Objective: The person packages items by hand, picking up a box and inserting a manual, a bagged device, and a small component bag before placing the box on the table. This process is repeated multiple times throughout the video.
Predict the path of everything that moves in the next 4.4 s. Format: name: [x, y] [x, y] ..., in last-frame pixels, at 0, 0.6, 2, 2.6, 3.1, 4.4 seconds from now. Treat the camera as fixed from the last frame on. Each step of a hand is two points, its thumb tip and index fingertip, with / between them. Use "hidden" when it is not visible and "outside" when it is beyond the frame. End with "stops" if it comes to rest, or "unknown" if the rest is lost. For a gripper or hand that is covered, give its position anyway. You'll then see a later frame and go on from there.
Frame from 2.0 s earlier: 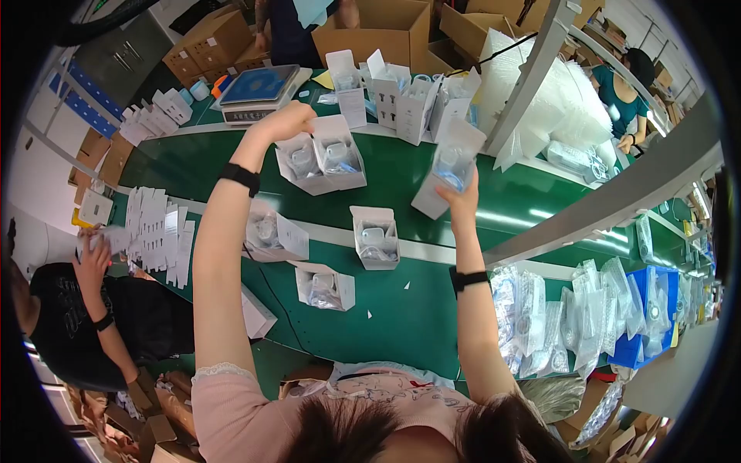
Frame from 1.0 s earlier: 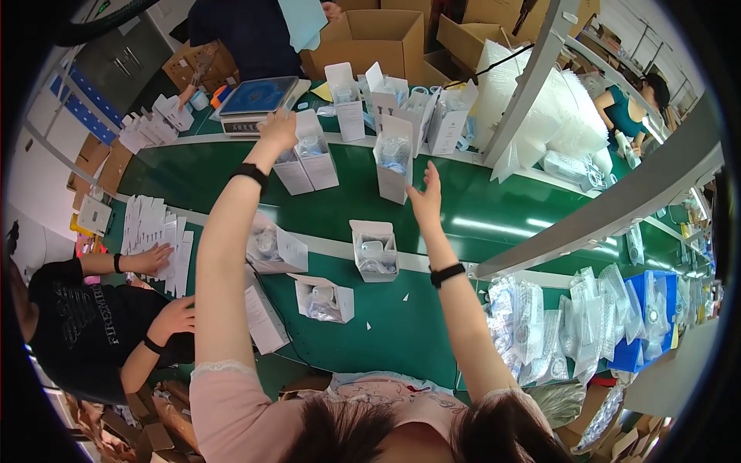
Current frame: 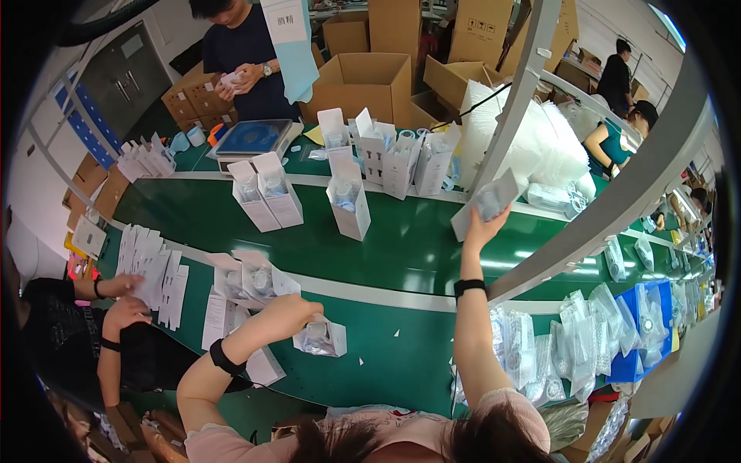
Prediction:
white product box: [485, 205] [347, 239] stops
white product box: [321, 337] [390, 216] [283, 224] stops
white product box: [269, 281] [269, 281] [520, 234] [523, 209] [449, 267] [449, 267]
white product box: [232, 280] [232, 280] [358, 278] [453, 228] [365, 262] [365, 262]
white product box: [264, 363] [264, 363] [264, 363] [264, 363] [264, 363] [394, 406]
left hand: [314, 322]/[317, 314] [364, 188]/[365, 178] [306, 243]/[302, 236] [413, 203]/[410, 194] [385, 272]/[378, 233] [384, 394]/[362, 342]
right hand: [471, 208]/[510, 202] [430, 266]/[449, 248] [451, 242]/[488, 236] [496, 217]/[507, 227] [392, 347]/[393, 329] [389, 393]/[411, 352]

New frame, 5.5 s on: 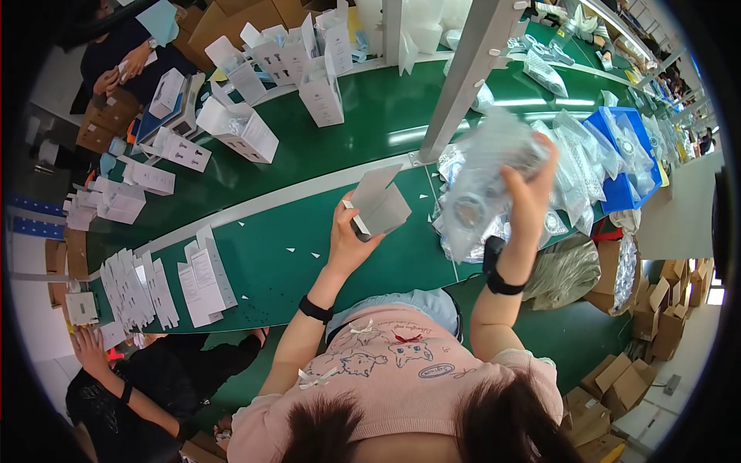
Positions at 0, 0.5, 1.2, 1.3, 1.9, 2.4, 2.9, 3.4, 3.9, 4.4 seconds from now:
white product box: [379, 205] [371, 208] [399, 193] [413, 183] [430, 185] [437, 176] [375, 87] [360, 94] stops
white product box: [215, 272] [215, 272] [215, 272] [215, 272] [215, 272] [215, 272] [357, 228] [369, 236] [394, 181] [420, 178]
handheld fan in bubble bag: [489, 183] [458, 165] [416, 193] [431, 183] [440, 173] [447, 165] [381, 72] [368, 74] [368, 74] hidden
handheld fan in bubble bag: [482, 97] [482, 97] [482, 97] [482, 97] [482, 97] [482, 97] [482, 97] [409, 90] [458, 97] [457, 158]
small clear accessory bag: hidden hidden [472, 166] [473, 170] [406, 193] [420, 202] [362, 106] hidden hidden hidden
left hand: [384, 234]/[360, 211] [390, 229]/[359, 210] [391, 228]/[358, 205] [403, 224]/[376, 195] [395, 189]/[388, 188] [325, 211]/[301, 194] [384, 272]/[363, 236] [373, 233]/[345, 210] [401, 211]/[370, 187] [420, 205]/[388, 195]
right hand: [516, 168]/[544, 135] [468, 166]/[496, 150] [473, 175]/[480, 159] [475, 183]/[478, 168] [425, 203]/[418, 192] [426, 217]/[434, 168] [362, 124]/[376, 81] [395, 113]/[399, 81] [454, 109]/[468, 91] [429, 196]/[428, 178]

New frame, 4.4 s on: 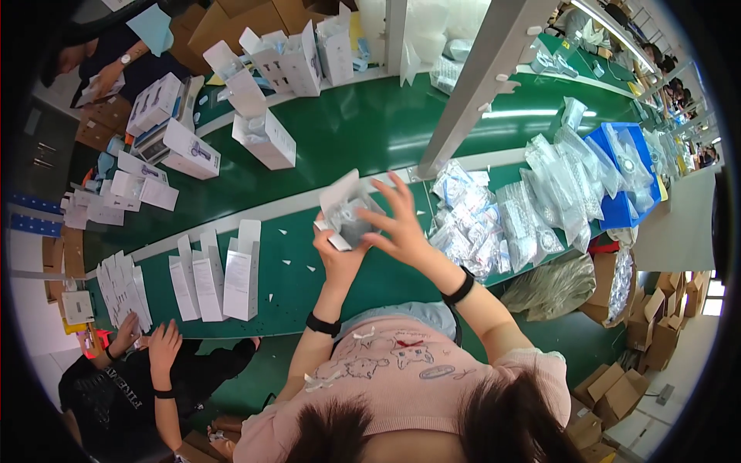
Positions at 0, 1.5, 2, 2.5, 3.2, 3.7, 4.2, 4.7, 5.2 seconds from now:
white product box: [348, 214] [341, 222] [342, 86] [233, 126] stops
white product box: [241, 274] [249, 265] [335, 263] [334, 237] [348, 211] [365, 217] [364, 222] [359, 215] [346, 188]
white product box: [208, 279] [208, 279] [208, 279] [208, 279] [208, 279] [208, 279] [208, 279] [208, 279] [232, 275]
handheld fan in bubble bag: [354, 216] [340, 214] [327, 58] [296, 100] [296, 100] [296, 100] hidden hidden hidden
handheld fan in bubble bag: [446, 76] [446, 76] [446, 76] [395, 90] [364, 143] [368, 222] [360, 223] [352, 201] [346, 185]
small clear accessory bag: hidden hidden hidden hidden hidden hidden [465, 172] [360, 221] [352, 203]
left hand: [369, 231]/[326, 224] [271, 256]/[243, 236] [347, 275]/[321, 243] [345, 256]/[320, 217] [367, 223]/[330, 212] [380, 237]/[345, 224] [359, 226]/[348, 225] [348, 215]/[343, 214] [252, 284]/[232, 256]
right hand: [369, 229]/[366, 209] [364, 247]/[363, 197] [345, 118]/[360, 85] [394, 109]/[398, 86] [362, 165]/[405, 136] [437, 191]/[439, 179] [464, 177]/[471, 163] [373, 233]/[369, 223] [356, 223]/[359, 166]

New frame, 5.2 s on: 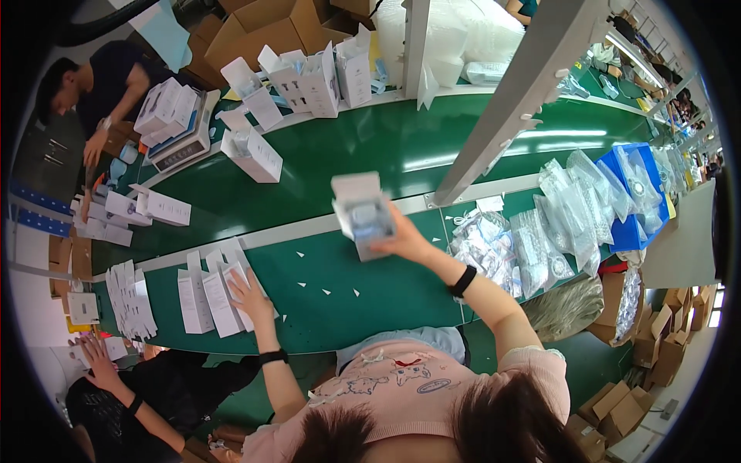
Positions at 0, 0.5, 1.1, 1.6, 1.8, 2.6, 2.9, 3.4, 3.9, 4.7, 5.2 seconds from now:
white product box: [365, 218] [370, 110] [244, 171] stops
white product box: [243, 289] [351, 274] [366, 228] [404, 222] [400, 239] [376, 266] [379, 267] [367, 262] [370, 264] [374, 125] [374, 125]
white product box: [220, 299] [220, 299] [220, 299] [220, 299] [220, 299] [220, 299] [220, 299] [220, 299] [225, 287] [310, 290] [367, 245]
handheld fan in bubble bag: [365, 214] [368, 113] [339, 121] hidden hidden hidden hidden hidden hidden hidden hidden
handheld fan in bubble bag: [528, 167] [528, 167] [467, 143] [528, 216] [458, 209] [382, 297] [373, 288] [370, 277] [367, 269] [376, 116] [376, 116]
small clear accessory bag: [369, 229] [365, 125] hidden hidden hidden hidden hidden hidden hidden hidden hidden
small clear accessory bag: hidden hidden hidden hidden hidden [486, 223] [480, 216] [376, 262] [381, 269] hidden hidden
left hand: [263, 298]/[245, 269] [356, 284]/[329, 245] [371, 252]/[346, 214] [414, 255]/[384, 229] [416, 256]/[385, 238] [386, 275]/[371, 258] [372, 260]/[363, 258] [367, 252]/[360, 253] [243, 298]/[218, 274] [310, 278]/[294, 257] [348, 255]/[315, 227]
right hand: [372, 249]/[378, 192] [376, 156]/[396, 116] [467, 172]/[453, 159] [552, 220]/[576, 200] [472, 197]/[509, 179] [484, 233]/[491, 225] [485, 224]/[493, 217] [391, 276]/[387, 265] [386, 284]/[392, 228] [430, 212]/[441, 198] [521, 243]/[530, 232]

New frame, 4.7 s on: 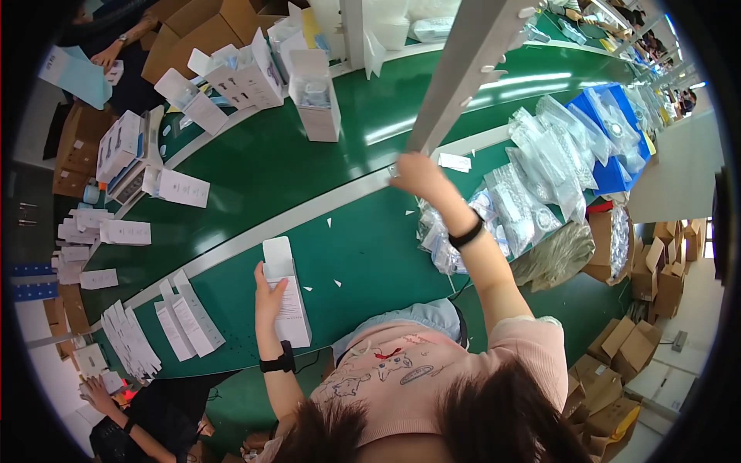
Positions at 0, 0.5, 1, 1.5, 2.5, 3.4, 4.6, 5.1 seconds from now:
white product box: [286, 295] [328, 238] [352, 238] [375, 235] [341, 278] [331, 291] [252, 144] [252, 144]
white product box: [199, 318] [199, 318] [199, 318] [199, 318] [199, 318] [191, 324] [223, 299] [325, 246]
white product box: [176, 328] [176, 328] [176, 328] [176, 328] [176, 328] [176, 328] [202, 314] [302, 274]
white product box: hidden hidden hidden hidden [169, 328] [169, 328] [182, 319] [272, 281]
handheld fan in bubble bag: [509, 208] [515, 207] [495, 204] [492, 206] [343, 264] [346, 265] [268, 119] hidden
small clear accessory bag: hidden hidden hidden hidden [432, 198] [365, 261] hidden hidden
left hand: [285, 280]/[264, 262] [314, 251]/[273, 230] [369, 257]/[331, 228] [394, 249]/[354, 233] [339, 258]/[328, 258] [219, 285]/[200, 285] [194, 324]/[175, 326] [287, 282]/[250, 287]
right hand: [391, 184]/[400, 167] [495, 195]/[502, 183] [486, 201]/[497, 183] [512, 185]/[551, 162] [438, 191]/[452, 165] [371, 278]/[366, 220] [388, 233]/[386, 214] [319, 268]/[324, 228]

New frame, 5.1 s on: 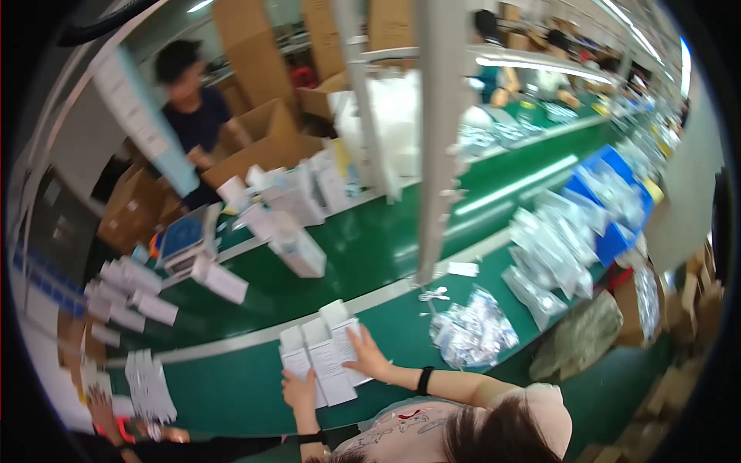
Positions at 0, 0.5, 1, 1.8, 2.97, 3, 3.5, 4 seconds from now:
white product box: [348, 343] [365, 338] [374, 333] [385, 320] [384, 341] [384, 340] [383, 340] [380, 346]
handheld fan in bubble bag: [533, 296] [533, 296] [533, 296] [447, 300] [385, 346] [385, 345] [382, 346] [379, 348]
small clear accessory bag: hidden hidden hidden hidden [432, 324] [430, 325] [392, 336] [394, 352]
left hand: [314, 372]/[280, 372] [367, 347]/[317, 324] [383, 355]/[355, 329] [408, 344]/[371, 330] [378, 344]/[368, 344] [377, 344]/[367, 343] [374, 342]/[366, 342] [331, 353]/[303, 340]
right hand: [344, 362]/[349, 329] [386, 370]/[381, 334] [498, 320]/[498, 306] [472, 278]/[499, 246] [449, 300]/[452, 289] [443, 302]/[445, 291] [405, 338]/[404, 329] [399, 364]/[387, 334]

